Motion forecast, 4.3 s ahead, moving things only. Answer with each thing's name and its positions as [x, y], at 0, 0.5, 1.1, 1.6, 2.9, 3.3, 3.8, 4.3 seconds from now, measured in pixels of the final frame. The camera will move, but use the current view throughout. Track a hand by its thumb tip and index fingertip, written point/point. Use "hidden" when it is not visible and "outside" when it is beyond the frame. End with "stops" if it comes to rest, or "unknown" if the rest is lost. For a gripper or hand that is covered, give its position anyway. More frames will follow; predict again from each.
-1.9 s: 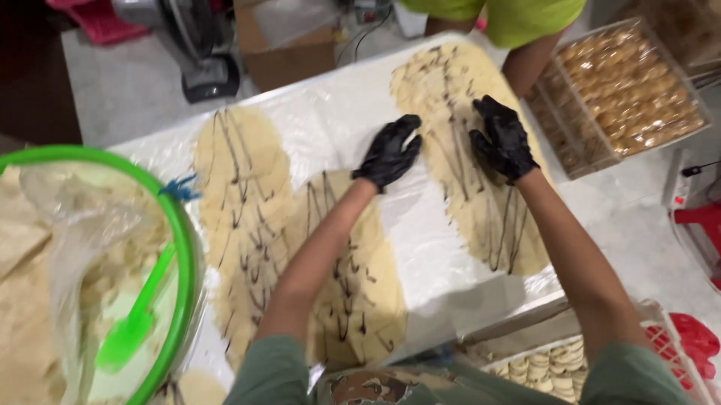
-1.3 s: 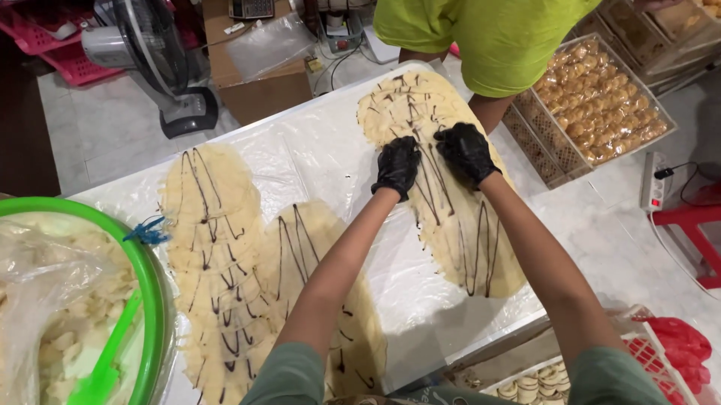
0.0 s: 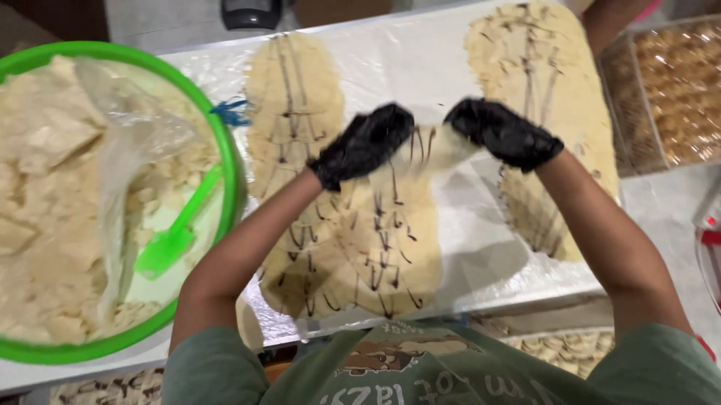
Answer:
thin chocolate-drizzled crepe: [426, 146] [372, 150] stops
left hand: [382, 119]/[393, 113] [372, 193]/[378, 183] [525, 77]/[530, 56] [572, 140]/[573, 90] [507, 237]/[500, 230] [432, 138]/[434, 96] [459, 127]/[455, 68] [510, 85]/[507, 93]
right hand: [473, 127]/[454, 106] [452, 188]/[441, 182] [545, 71]/[552, 48] [591, 55]/[630, 29] [613, 134]/[568, 77] [422, 235]/[454, 197] [407, 230]/[412, 211] [485, 180]/[487, 177]

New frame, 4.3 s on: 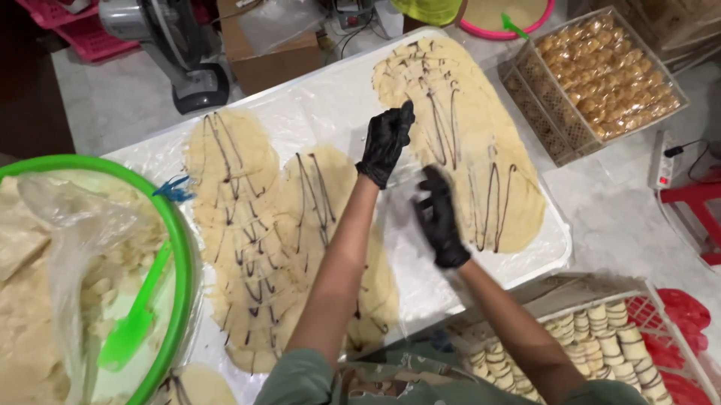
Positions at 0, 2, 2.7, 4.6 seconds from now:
thin chocolate-drizzled crepe: [444, 126] [460, 190] [402, 257] [317, 165]
left hand: [416, 113]/[418, 120] [413, 158]/[436, 156] [366, 238]/[384, 209] [348, 176]/[351, 161]
right hand: [416, 196]/[418, 193] [471, 170]/[466, 153] [425, 208]/[410, 196] [414, 158]/[410, 141]

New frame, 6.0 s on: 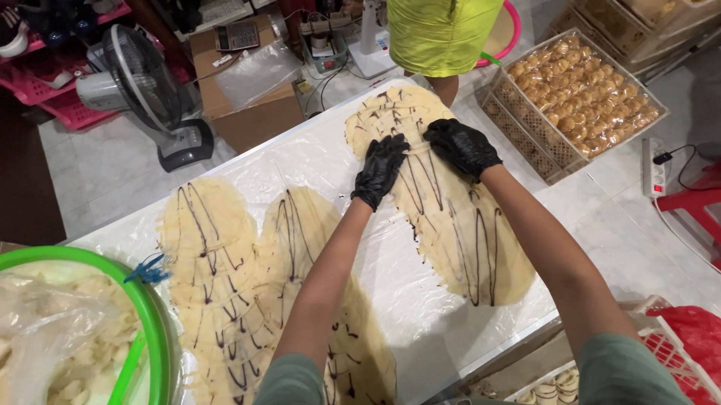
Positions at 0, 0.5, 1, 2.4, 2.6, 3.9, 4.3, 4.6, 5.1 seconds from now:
thin chocolate-drizzled crepe: [424, 177] [444, 224] [446, 320] [293, 269] [255, 192] [287, 222] stops
thin chocolate-drizzled crepe: hidden [411, 159] [411, 159] [411, 159] [411, 159] [411, 159] [418, 166] [425, 189] [434, 286]
left hand: [388, 144]/[397, 135] [401, 187]/[411, 174] [415, 259]/[427, 253] [239, 233]/[251, 224] [228, 198]/[232, 184] [401, 146]/[397, 125] [395, 145]/[398, 122] [405, 171]/[414, 166] [399, 252]/[419, 245]
right hand: [432, 147]/[427, 132] [459, 197]/[449, 183] [474, 273]/[450, 259] [304, 230]/[292, 223] [289, 162]/[282, 169] [409, 134]/[409, 117] [425, 147]/[422, 131] [445, 169]/[438, 152] [510, 272]/[458, 246]

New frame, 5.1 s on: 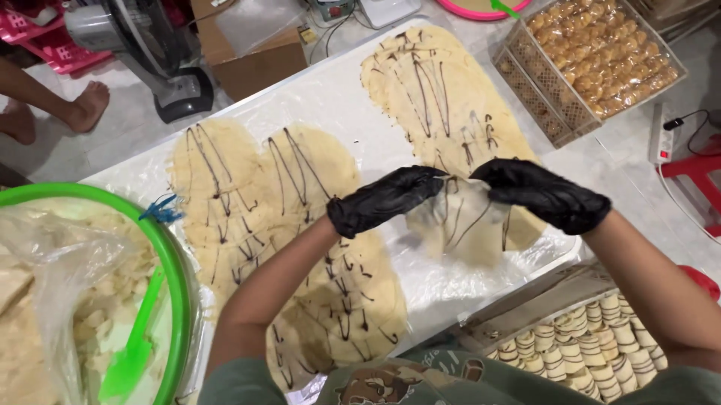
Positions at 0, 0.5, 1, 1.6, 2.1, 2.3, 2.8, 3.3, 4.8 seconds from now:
thin chocolate-drizzled crepe: [462, 219] [337, 222] [268, 116] [301, 159] [301, 159] [301, 159] [301, 159] [301, 159] hidden
thin chocolate-drizzled crepe: [428, 99] [428, 99] [428, 99] [428, 99] [428, 99] [428, 101] [436, 115] [472, 165] [297, 147]
left hand: [427, 187]/[446, 183] [295, 212]/[314, 200] [245, 137]/[251, 126] [314, 152]/[313, 130] [416, 85]/[412, 61] [413, 84]/[408, 61] [415, 103]/[423, 82] [444, 165]/[454, 152] [302, 150]/[302, 132]
right hand: [541, 205]/[486, 183] [375, 198]/[364, 184] [293, 99]/[284, 91] [407, 150]/[396, 127] [429, 68]/[426, 49] [425, 75]/[424, 56] [452, 88]/[444, 86] [498, 149]/[487, 141] [413, 122]/[403, 110]

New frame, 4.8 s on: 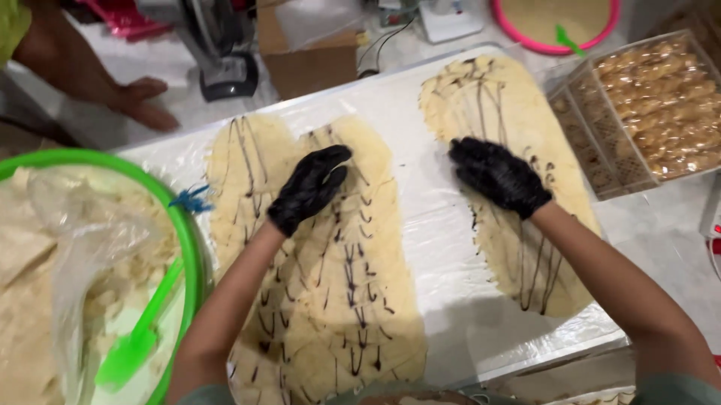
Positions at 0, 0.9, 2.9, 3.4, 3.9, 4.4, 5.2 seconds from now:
thin chocolate-drizzled crepe: [484, 113] [488, 125] [517, 184] [518, 296] [347, 295] [348, 320] [329, 192]
left hand: [349, 170]/[354, 153] [467, 117]/[466, 93] [468, 162]/[487, 157] [466, 261]/[476, 250] [298, 306]/[301, 314] [291, 320]/[303, 302] [275, 193]/[278, 177]
right hand: [469, 161]/[459, 145] [488, 87]/[489, 68] [535, 171]/[533, 157] [579, 251]/[550, 244] [443, 289]/[398, 250] [415, 327]/[385, 280] [364, 158]/[364, 163]

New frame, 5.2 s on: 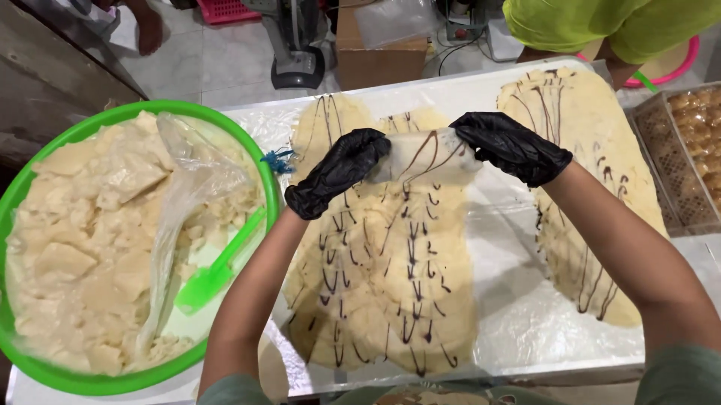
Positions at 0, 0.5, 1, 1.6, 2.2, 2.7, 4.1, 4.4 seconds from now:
thin chocolate-drizzled crepe: [424, 158] [420, 78] [414, 126] stops
thin chocolate-drizzled crepe: [543, 107] [543, 107] [543, 107] [543, 107] [547, 114] [555, 147] [437, 324] [417, 312]
left hand: [378, 150]/[383, 136] [379, 76]/[387, 66] [387, 170]/[396, 149] [527, 190]/[522, 152] [520, 164]/[518, 136] [531, 139]/[545, 127] [408, 334]/[423, 296] [381, 271]/[392, 257]
right hand: [466, 128]/[460, 136] [457, 45]/[451, 51] [478, 187]/[465, 168] [553, 96]/[559, 76] [568, 96]/[569, 82] [599, 142]/[590, 139] [481, 331]/[474, 296] [499, 386]/[461, 292]

